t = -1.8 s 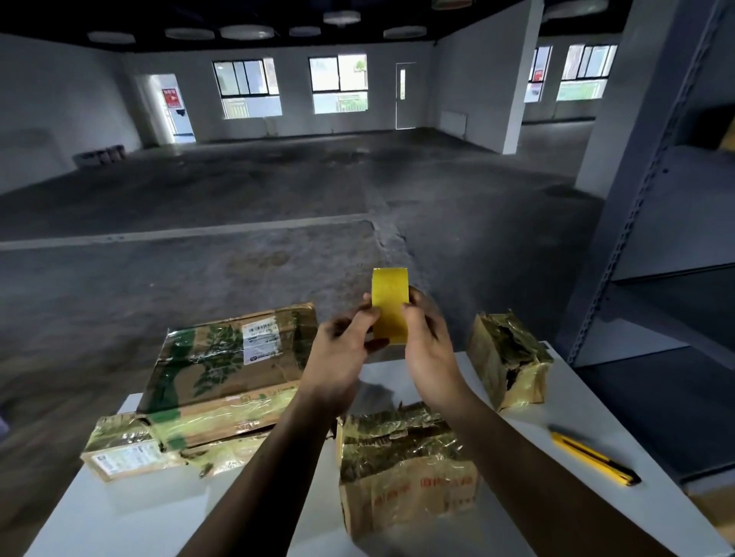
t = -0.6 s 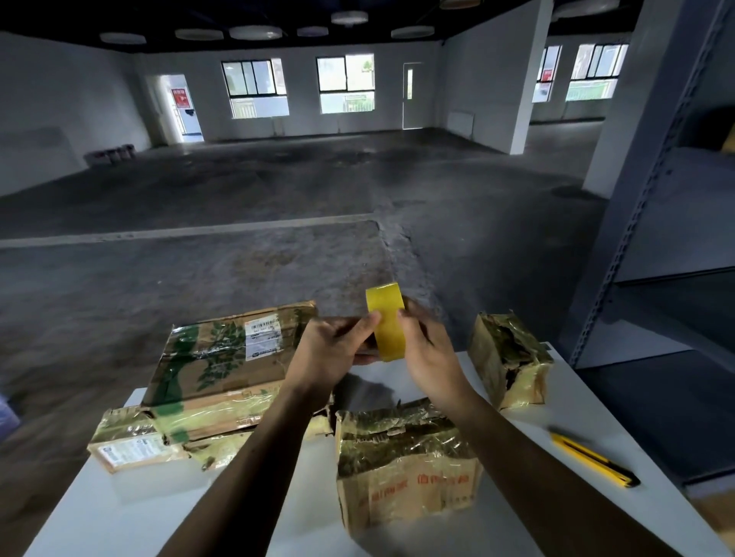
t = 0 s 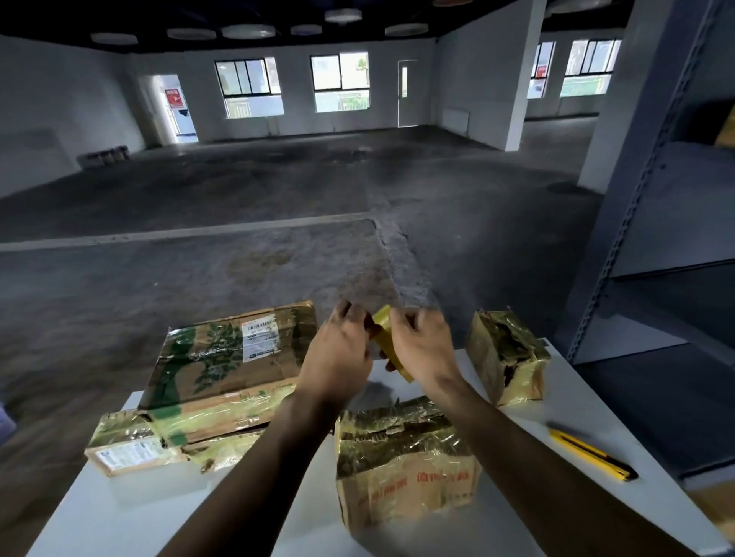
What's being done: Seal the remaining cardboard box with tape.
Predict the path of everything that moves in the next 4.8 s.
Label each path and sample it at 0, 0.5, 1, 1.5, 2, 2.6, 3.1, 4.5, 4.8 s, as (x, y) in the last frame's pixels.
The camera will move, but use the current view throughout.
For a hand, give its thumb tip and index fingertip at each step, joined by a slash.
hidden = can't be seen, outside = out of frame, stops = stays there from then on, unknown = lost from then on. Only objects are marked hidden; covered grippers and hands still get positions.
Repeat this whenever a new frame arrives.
yellow tape roll: (389, 341) (395, 365) (390, 366) (386, 370) (379, 347) (379, 372) (363, 396) (390, 418) (393, 418)
left hand: (365, 327)/(369, 319) (373, 337)/(380, 334) (357, 327)/(359, 334) (370, 338)/(367, 342) (340, 303)/(346, 313) (328, 411)/(344, 392) (311, 419)/(311, 423) (343, 448)/(336, 464) (341, 401)/(343, 397)
right hand: (394, 308)/(389, 337) (390, 319)/(395, 343) (386, 324)/(408, 358) (386, 327)/(399, 361) (390, 333)/(381, 338) (382, 349)/(378, 336) (347, 399)/(351, 366) (370, 405)/(386, 404) (370, 400)/(390, 405)

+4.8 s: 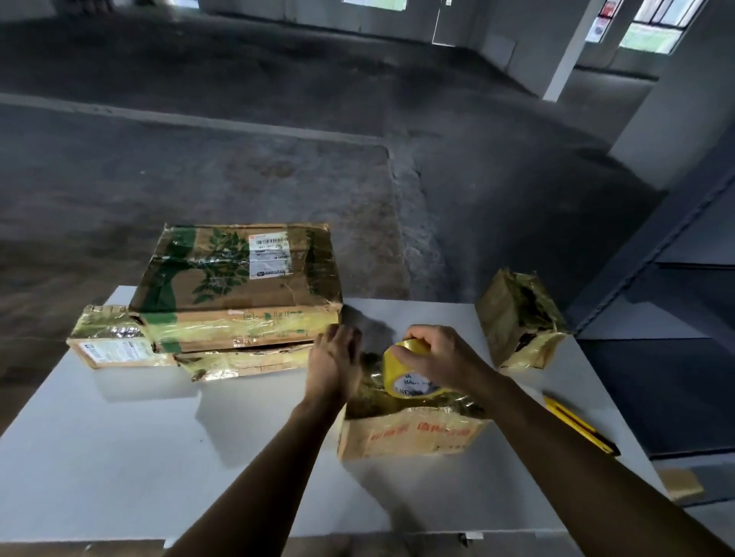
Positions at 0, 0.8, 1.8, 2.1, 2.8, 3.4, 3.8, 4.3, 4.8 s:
yellow tape roll: (413, 370) (435, 367) (463, 364) (483, 361) (487, 354) (508, 386) (514, 362) (430, 338) (441, 338)
small cardboard box with red print: (413, 413) (418, 421) (413, 409) (410, 404) (406, 399) (415, 394) (447, 390) (435, 406) (420, 398)
left hand: (355, 341)/(357, 336) (388, 417)/(392, 352) (425, 408)/(417, 345) (422, 413)/(416, 345) (458, 416)/(442, 343) (477, 428)/(466, 337) (487, 396)/(482, 338) (425, 411)/(417, 336) (406, 389)/(397, 342)
right hand: (393, 347)/(410, 355) (424, 320)/(455, 355) (456, 318)/(486, 350) (471, 322)/(503, 349) (494, 308)/(491, 334) (521, 352)/(525, 384) (544, 328)/(525, 334) (439, 292)/(424, 298) (428, 289)/(450, 324)

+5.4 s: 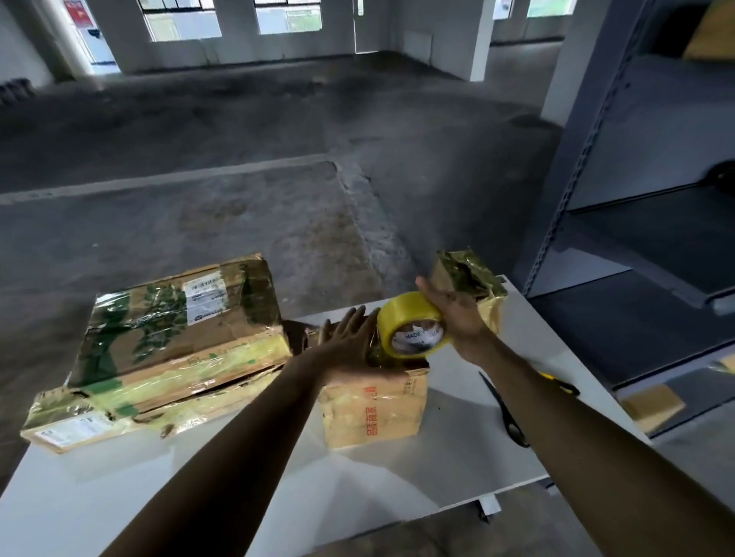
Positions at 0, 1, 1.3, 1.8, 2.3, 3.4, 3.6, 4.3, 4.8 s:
yellow tape roll: (413, 325) (443, 361) (446, 334) (358, 357) (316, 383) (370, 372) (376, 369) (380, 367) (403, 353)
small cardboard box with red print: (371, 393) (382, 382) (389, 385) (373, 412) (356, 413) (366, 415) (369, 415) (341, 415) (341, 414)
left hand: (405, 372)/(376, 305) (424, 392)/(421, 311) (413, 371)/(416, 320) (340, 426)/(322, 344) (332, 414)/(320, 382) (348, 377)/(342, 353) (344, 380)/(331, 371) (344, 365)/(336, 354) (365, 358)/(351, 362)
right hand: (410, 285)/(415, 302) (445, 323)/(463, 355) (456, 289)/(451, 307) (349, 312)/(361, 345) (314, 343)/(309, 359) (367, 328)/(378, 363) (361, 321)/(391, 361) (383, 323)/(412, 350) (378, 303)/(419, 323)

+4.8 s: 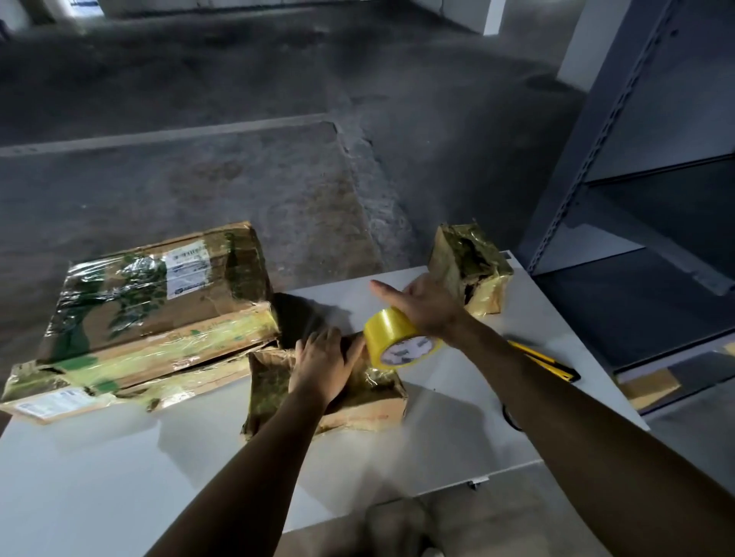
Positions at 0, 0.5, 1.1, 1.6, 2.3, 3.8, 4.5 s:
yellow tape roll: (399, 338) (423, 367) (432, 341) (345, 320) (294, 338) (425, 321) (456, 314)
small cardboard box with red print: (331, 396) (325, 388) (343, 386) (353, 386) (344, 391) (342, 385) (333, 392)
left hand: (357, 339)/(343, 342) (361, 334)/(345, 331) (390, 320)/(388, 327) (312, 327)/(322, 314) (291, 345)/(287, 326) (341, 317)/(328, 322) (387, 311)/(363, 318)
right hand: (372, 283)/(417, 306) (413, 334)/(453, 352) (437, 290)/(450, 315) (348, 264)/(343, 268) (286, 287)/(304, 327) (410, 271)/(418, 294) (455, 260)/(450, 272)

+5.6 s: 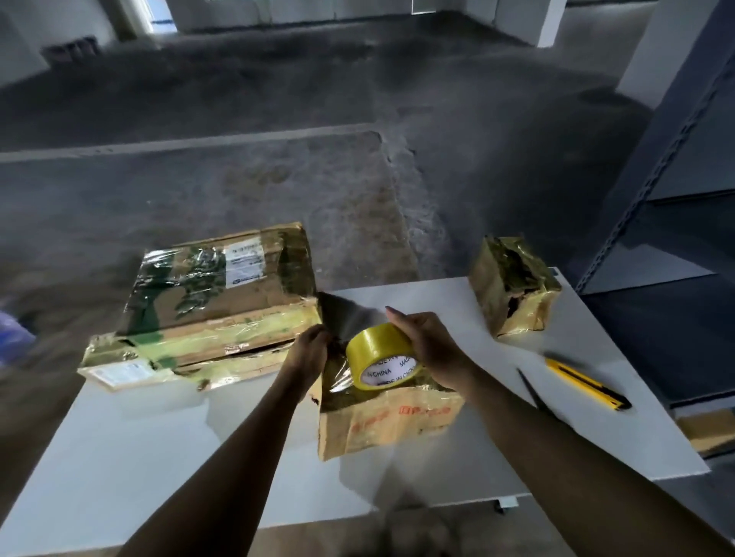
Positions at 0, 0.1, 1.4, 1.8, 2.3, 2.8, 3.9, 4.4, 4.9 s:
yellow tape roll: (382, 357) (368, 365) (386, 364) (394, 375) (403, 377) (403, 372) (393, 363) (371, 358) (369, 345)
black scissors: (540, 403) (540, 403) (540, 403) (540, 403) (540, 403) (555, 410) (486, 373) (445, 383) (427, 439)
left hand: (327, 336)/(339, 343) (328, 341)/(335, 348) (368, 303)/(364, 316) (425, 336)/(403, 344) (440, 331)/(416, 336) (434, 334)/(416, 341) (397, 374)/(380, 329) (361, 372)/(362, 364) (361, 359)/(355, 350)
right hand: (386, 308)/(395, 347) (370, 321)/(375, 357) (391, 314)/(402, 341) (484, 343)/(480, 349) (522, 408)/(532, 397) (545, 431)/(551, 417) (473, 385)/(471, 383) (435, 414)/(447, 393) (425, 462)/(441, 440)

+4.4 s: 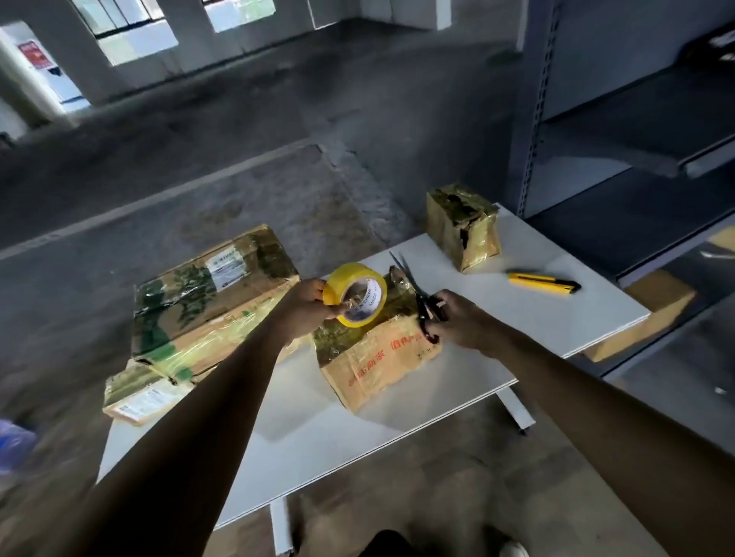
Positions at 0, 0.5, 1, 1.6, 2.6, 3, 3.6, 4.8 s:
yellow tape roll: (355, 295) (344, 292) (353, 280) (374, 275) (339, 265) (392, 260) (474, 246) (497, 292)
small cardboard box with red print: (377, 345) (377, 345) (377, 345) (377, 345) (377, 345) (377, 345) (399, 338) (397, 337)
black scissors: (418, 295) (414, 341) (407, 335) (400, 323) (412, 287) (419, 252) (496, 224) (483, 282)
left hand: (350, 310)/(349, 302) (347, 300)/(341, 298) (358, 286)/(345, 284) (377, 283)/(366, 281) (347, 269)/(343, 274) (386, 270)/(390, 278) (453, 240)/(436, 243) (437, 282)/(400, 253)
right hand: (419, 325)/(425, 309) (421, 360)/(431, 345) (416, 352)/(424, 328) (406, 339)/(419, 322) (409, 299)/(419, 295) (415, 247)/(422, 256) (480, 238)/(490, 235) (478, 287)/(490, 282)

